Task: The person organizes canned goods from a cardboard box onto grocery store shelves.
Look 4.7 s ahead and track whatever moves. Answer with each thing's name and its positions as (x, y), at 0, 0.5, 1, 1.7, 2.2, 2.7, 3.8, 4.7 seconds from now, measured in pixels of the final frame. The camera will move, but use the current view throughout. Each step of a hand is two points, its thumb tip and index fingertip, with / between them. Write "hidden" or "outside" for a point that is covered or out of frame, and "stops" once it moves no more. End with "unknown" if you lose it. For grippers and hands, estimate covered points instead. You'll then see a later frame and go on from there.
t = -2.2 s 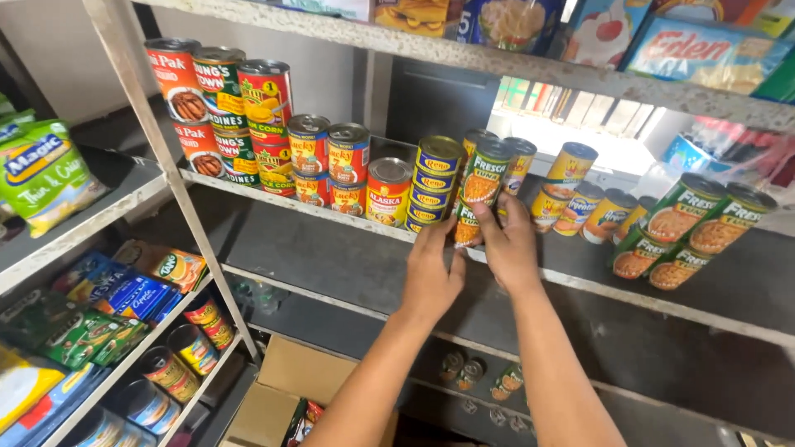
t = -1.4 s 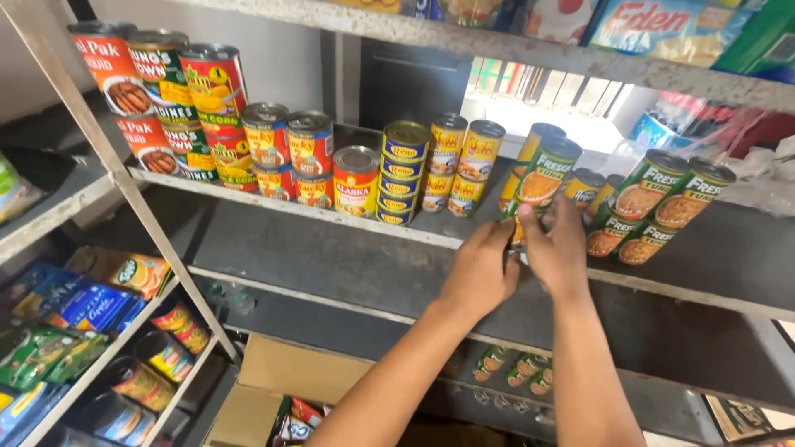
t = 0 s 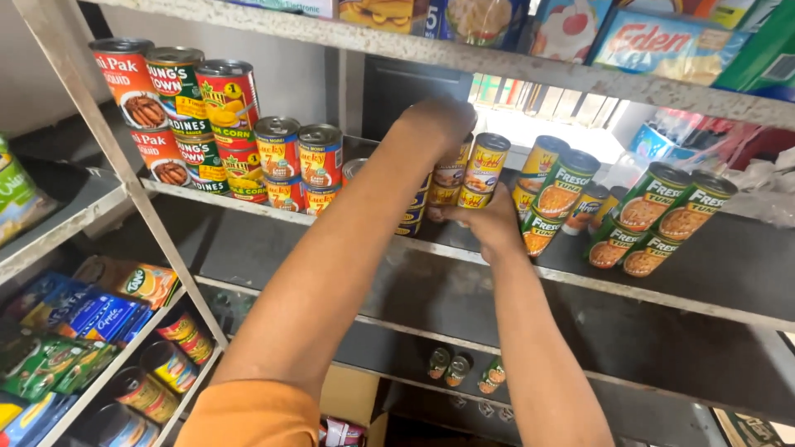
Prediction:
stack of two yellow Wow cans: (448, 176) (449, 187) (451, 192) (447, 197) (447, 199) (449, 197) (459, 193) (444, 152)
stack of two yellow Wow cans: (481, 178) (483, 190) (484, 195) (481, 199) (481, 200) (484, 199) (491, 193) hidden
left hand: (450, 157)/(460, 136) (457, 150)/(469, 135) (453, 164)/(470, 142) (448, 170)/(466, 146) (448, 168)/(468, 150) (445, 171)/(470, 148) (451, 177)/(473, 139) (546, 165)/(558, 146)
right hand: (441, 214)/(461, 181) (447, 210)/(455, 180) (449, 216)/(457, 180) (447, 222)/(453, 184) (472, 207)/(470, 176) (469, 202)/(470, 174) (474, 204)/(481, 188) (537, 206)/(569, 201)

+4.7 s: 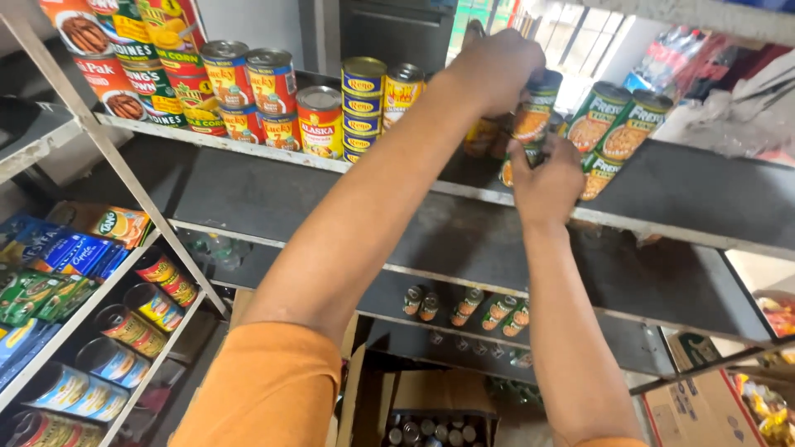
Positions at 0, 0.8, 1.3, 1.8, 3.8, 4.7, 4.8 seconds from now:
stack of two green Fresca tuna cans: (530, 127) (563, 110) stops
stack of two yellow Wow cans: (483, 134) (498, 101) (512, 87) (508, 83) (428, 63) (447, 68) (448, 68)
left hand: (522, 97)/(535, 75) (505, 72)/(516, 37) (501, 81)/(508, 52) (493, 83)/(500, 60) unknown
right hand: (513, 142)/(545, 136) (481, 164)/(491, 153) (480, 155)/(513, 115) (472, 128)/(496, 107) (429, 128)/(421, 113) stops

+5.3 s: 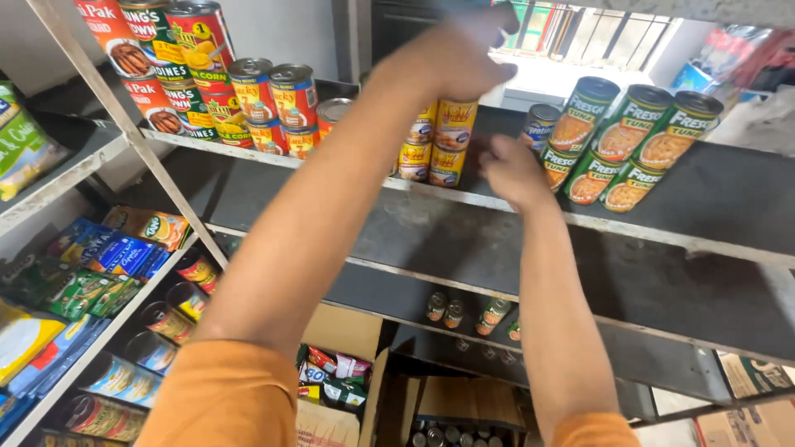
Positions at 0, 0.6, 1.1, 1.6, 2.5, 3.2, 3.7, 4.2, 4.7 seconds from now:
stack of two green Fresca tuna cans: (573, 133) (564, 123) (564, 120) (567, 115) (570, 115) (568, 125) (682, 135) (671, 134) (509, 116)
stack of two green Fresca tuna cans: (616, 144) (609, 132) (609, 125) (615, 117) (625, 119) (627, 124) (740, 139) (732, 138) (557, 117)
stack of two green Fresca tuna cans: (660, 151) (652, 138) (657, 132) (663, 122) (677, 126) (671, 134) outside (787, 151) (599, 125)
stack of two yellow Wow cans: (436, 62) (423, 50) stops
left hand: (507, 66)/(505, 36) (558, 151)/(537, 120) (560, 140)/(532, 120) (552, 135)/(538, 119) (548, 135)/(545, 115) (567, 139)/(563, 109) (688, 155)/(665, 128) (680, 151)/(657, 121) (528, 127)/(512, 104)
right hand: (475, 155)/(467, 143) (630, 145)/(645, 125) (624, 142)/(622, 130) (623, 140)/(618, 122) (603, 159)/(617, 132) (588, 143)/(594, 119) (707, 154)/(712, 125) (695, 157)/(703, 128) (541, 131)/(555, 101)

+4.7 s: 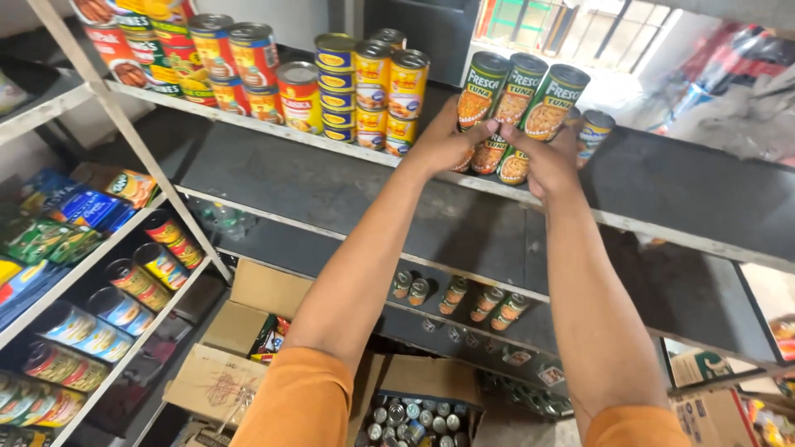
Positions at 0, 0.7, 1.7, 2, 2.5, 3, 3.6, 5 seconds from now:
stack of two green Fresca tuna cans: (473, 112) (466, 111) (461, 102) (455, 102) (447, 103) (448, 106) (456, 97) (456, 97)
stack of two green Fresca tuna cans: (507, 114) (498, 115) (502, 106) (498, 108) (502, 112) (499, 115) (490, 121) (497, 106)
left hand: (496, 124)/(484, 101) (484, 129)/(465, 105) (467, 145)/(437, 120) (463, 144)/(435, 120) (454, 146)/(427, 123) (457, 150)/(430, 131) (495, 171)/(470, 143) (529, 197)/(515, 177)
right hand: (504, 128)/(522, 101) (504, 136)/(516, 106) (502, 136)/(509, 104) (504, 137)/(509, 110) (506, 141)/(511, 112) (503, 154)/(508, 118) (496, 159)/(496, 127) (609, 125)/(602, 124)

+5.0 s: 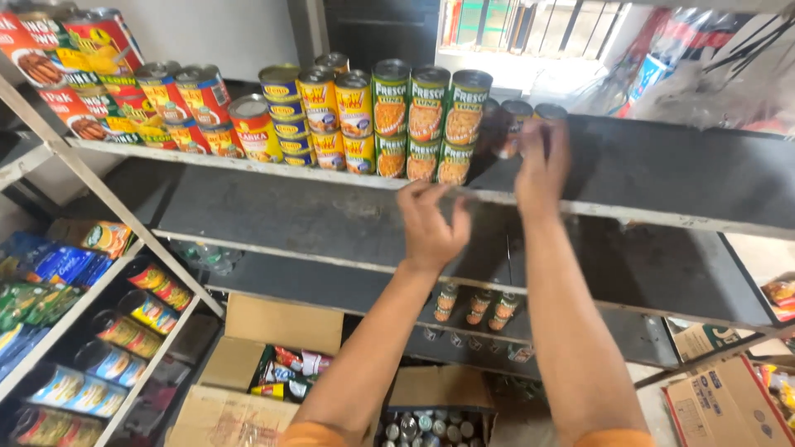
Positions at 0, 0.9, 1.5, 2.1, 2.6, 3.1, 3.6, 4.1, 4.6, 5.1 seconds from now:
yellow and blue Argentina can: hidden (490, 112) (504, 116) (519, 120) (525, 135) (535, 135) (540, 136) (547, 133) (552, 148) (552, 141)
yellow and blue Argentina can: hidden (527, 135) (527, 135) (527, 135) (543, 128) (559, 132) (572, 128) (573, 125) (576, 90) (566, 84)
yellow and blue Argentina can: (548, 122) (548, 122) (548, 122) (548, 122) (548, 122) (637, 109) (766, 128) stops
left hand: (463, 200)/(445, 183) (531, 158)/(492, 127) (558, 143)/(500, 130) (564, 153)/(498, 118) (562, 163)/(505, 113) (569, 165)/(514, 115) (552, 157)/(525, 124) (558, 156)/(531, 131) stops
right hand: (526, 126)/(523, 125) (483, 107)/(479, 75) (465, 120)/(456, 103) (525, 127)/(490, 105) (545, 140)/(528, 107) (554, 146)/(560, 101) (581, 137)/(597, 96) (569, 148)/(595, 102) (575, 109)/(619, 51) (559, 118)/(567, 97)

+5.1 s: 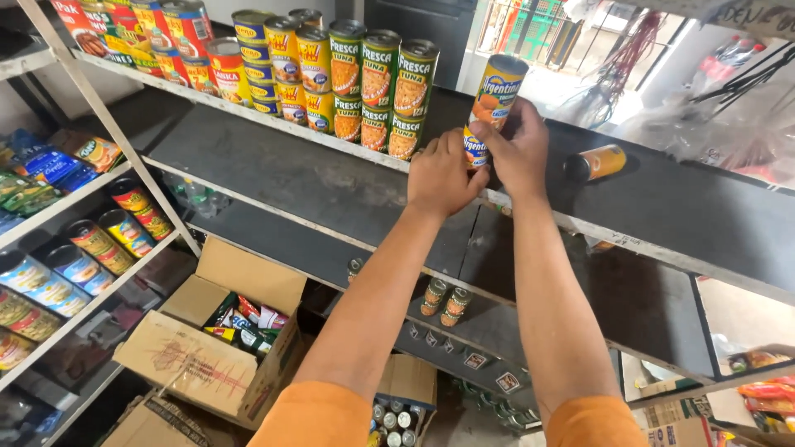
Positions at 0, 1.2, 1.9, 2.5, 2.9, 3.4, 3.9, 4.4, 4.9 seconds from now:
yellow and blue Argentina can: (475, 149) (475, 144) (448, 146) (441, 147) (441, 143) (444, 147) (446, 147) (446, 144) (463, 148)
yellow and blue Argentina can: (496, 93) (494, 89) (466, 87) (460, 89) (457, 87) (458, 90) (460, 90) (461, 90) (478, 90)
left hand: (482, 171)/(458, 139) (487, 166)/(459, 129) (427, 174)/(423, 161) (433, 174)/(428, 172) (445, 165)/(424, 171) (446, 168)/(425, 173) (441, 168)/(425, 173) (441, 164)/(431, 165) (453, 174)/(441, 183)
right hand: (474, 125)/(490, 106) (482, 127)/(484, 113) (454, 123)/(460, 111) (447, 125)/(455, 116) (449, 126)/(451, 117) (453, 128)/(454, 119) (453, 128)/(457, 115) (449, 125)/(459, 114) (467, 123)/(478, 114)

